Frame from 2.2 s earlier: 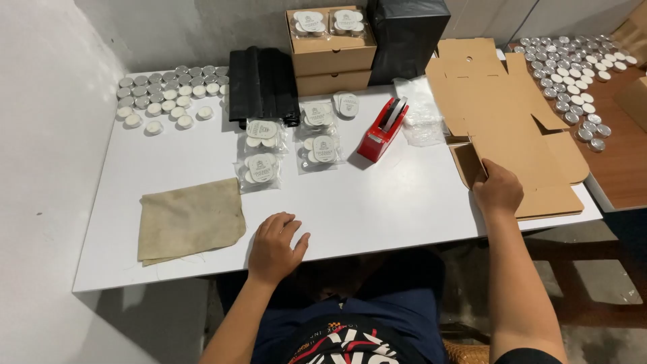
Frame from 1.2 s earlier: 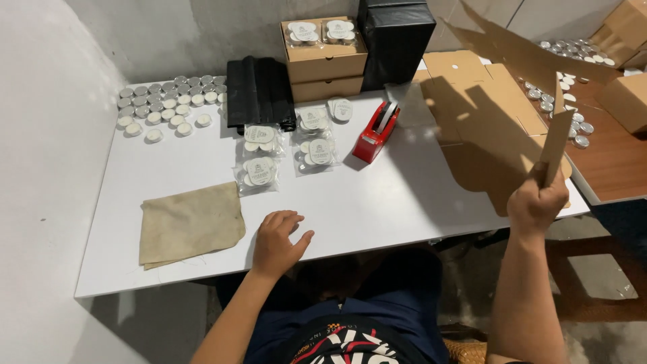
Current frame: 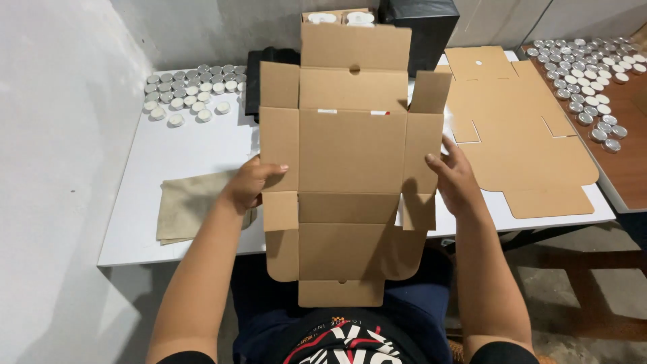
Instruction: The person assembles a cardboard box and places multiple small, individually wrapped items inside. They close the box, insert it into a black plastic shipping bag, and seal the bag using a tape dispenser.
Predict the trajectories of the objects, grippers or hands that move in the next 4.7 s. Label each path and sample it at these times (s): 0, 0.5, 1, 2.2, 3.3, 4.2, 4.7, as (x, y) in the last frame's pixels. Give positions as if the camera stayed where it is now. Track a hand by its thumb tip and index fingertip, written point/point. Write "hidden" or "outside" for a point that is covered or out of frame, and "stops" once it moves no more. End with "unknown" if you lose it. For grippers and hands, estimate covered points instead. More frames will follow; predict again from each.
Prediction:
brown cardboard mailer box: (351, 172) (345, 184) (348, 178) (348, 192) (347, 201) (339, 195) (328, 169)
left hand: (291, 169)/(291, 152) (314, 160)/(304, 127) (319, 117)/(306, 98) (320, 118)/(317, 110) (297, 151)/(314, 114) (314, 113)/(314, 101) (247, 110)/(227, 97)
right hand: (421, 150)/(435, 127) (391, 160)/(396, 126) (397, 121)/(402, 112) (403, 109)/(397, 108) (391, 138)/(382, 117) (397, 135)/(421, 84) (424, 229)/(428, 203)

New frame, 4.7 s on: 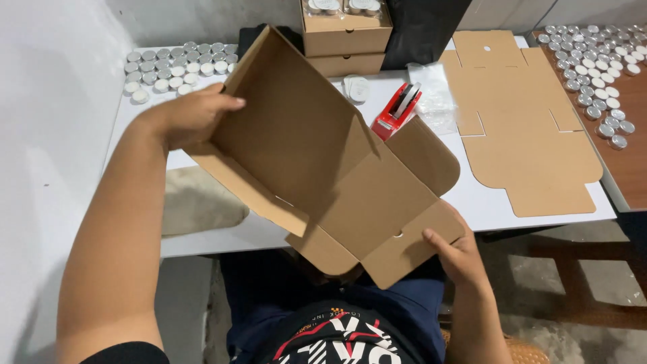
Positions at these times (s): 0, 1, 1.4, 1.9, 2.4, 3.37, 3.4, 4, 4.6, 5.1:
brown cardboard mailer box: (329, 167) (382, 213) stops
clear packet of tealight candles: hidden (331, 135) (331, 135) (331, 134) (316, 191) (311, 194) stops
clear packet of tealight candles: hidden hidden hidden hidden (332, 134) (332, 134) (332, 134) (333, 138) (342, 190) (344, 192)
left hand: (241, 103)/(218, 85) (298, 213)/(282, 179) (296, 217)/(280, 184) (294, 213)/(281, 183) (296, 213)/(283, 184) stops
right hand: (427, 231)/(431, 202) (475, 151)/(492, 134) (417, 170)/(410, 134) (340, 153)/(332, 131) (328, 215)/(324, 185) (330, 185)/(331, 167) (333, 172)/(332, 161) (339, 153)/(336, 122) (345, 208)/(342, 182) (344, 212)/(341, 182)

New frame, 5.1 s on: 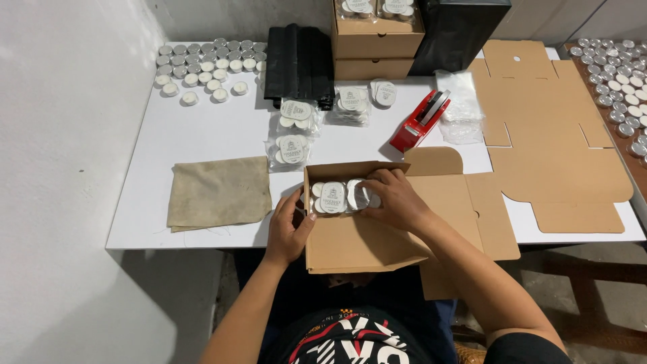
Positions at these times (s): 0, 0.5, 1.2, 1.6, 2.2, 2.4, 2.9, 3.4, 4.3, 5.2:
clear packet of tealight candles: (351, 100) (351, 100) (351, 100) (351, 100) (351, 100) (351, 100) (351, 100) (351, 100) (351, 100) (349, 165)
right hand: (361, 215)/(360, 185) (379, 216)/(365, 186) (372, 218)/(381, 181) (366, 215)/(369, 181) (335, 215)/(328, 192) (344, 214)/(330, 210) (369, 201)/(361, 183) (360, 211)/(353, 191) (372, 152)/(371, 142) (362, 176)/(341, 149)

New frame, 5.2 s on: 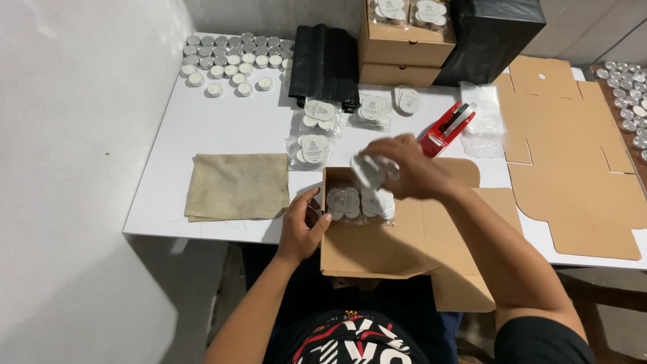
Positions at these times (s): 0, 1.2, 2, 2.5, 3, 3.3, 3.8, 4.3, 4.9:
clear packet of tealight candles: (372, 170) (346, 197) stops
clear packet of tealight candles: (372, 109) (372, 109) (372, 109) (372, 109) (374, 108) (373, 108) (383, 123) (379, 200) (379, 199)
right hand: (384, 182)/(366, 153) (346, 214)/(347, 179) (349, 209)/(346, 180) (373, 135)/(372, 118) (362, 119)/(376, 101) (363, 118)/(378, 103) (386, 147)/(383, 104) (393, 218)/(376, 181) (376, 217)/(373, 190)

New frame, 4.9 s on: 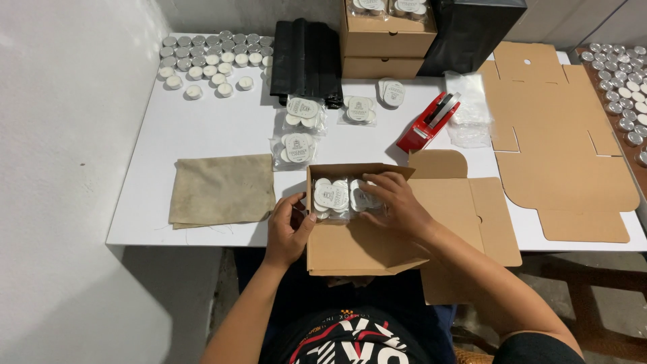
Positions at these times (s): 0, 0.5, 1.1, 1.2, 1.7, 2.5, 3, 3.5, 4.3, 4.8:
clear packet of tealight candles: (359, 109) (358, 110) (357, 120) (349, 174) (331, 242) (329, 246) (329, 246) (329, 246) hidden hidden
clear packet of tealight candles: (301, 111) (301, 111) (301, 111) (301, 111) (301, 111) (298, 111) (308, 108) (357, 223) (330, 248) (330, 248)
right hand: (364, 214)/(360, 187) (361, 127)/(356, 99) (362, 144)/(357, 102) (364, 194)/(343, 153) (348, 251)/(337, 233) (314, 124)/(307, 104) (319, 122)/(311, 89) (371, 227)/(353, 206) (342, 228)/(339, 210) (335, 228)/(330, 211)

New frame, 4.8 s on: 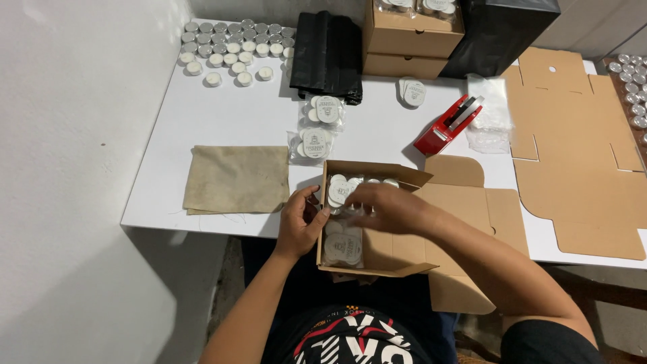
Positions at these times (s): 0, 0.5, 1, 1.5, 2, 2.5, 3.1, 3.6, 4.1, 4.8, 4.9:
clear packet of tealight candles: (313, 143) (308, 142) (370, 193) (380, 245) (380, 246) (380, 246) (376, 246) (407, 251) (417, 252) (379, 246) (380, 245)
right hand: (350, 225)/(345, 208) (310, 164)/(306, 130) (351, 206)/(362, 163) (400, 246)/(405, 227) (404, 205)/(404, 195) (371, 146)/(369, 134) (372, 261)/(374, 233) (418, 252)/(427, 244) (422, 276)/(416, 234) (398, 247)/(403, 226) (412, 228)/(419, 207)

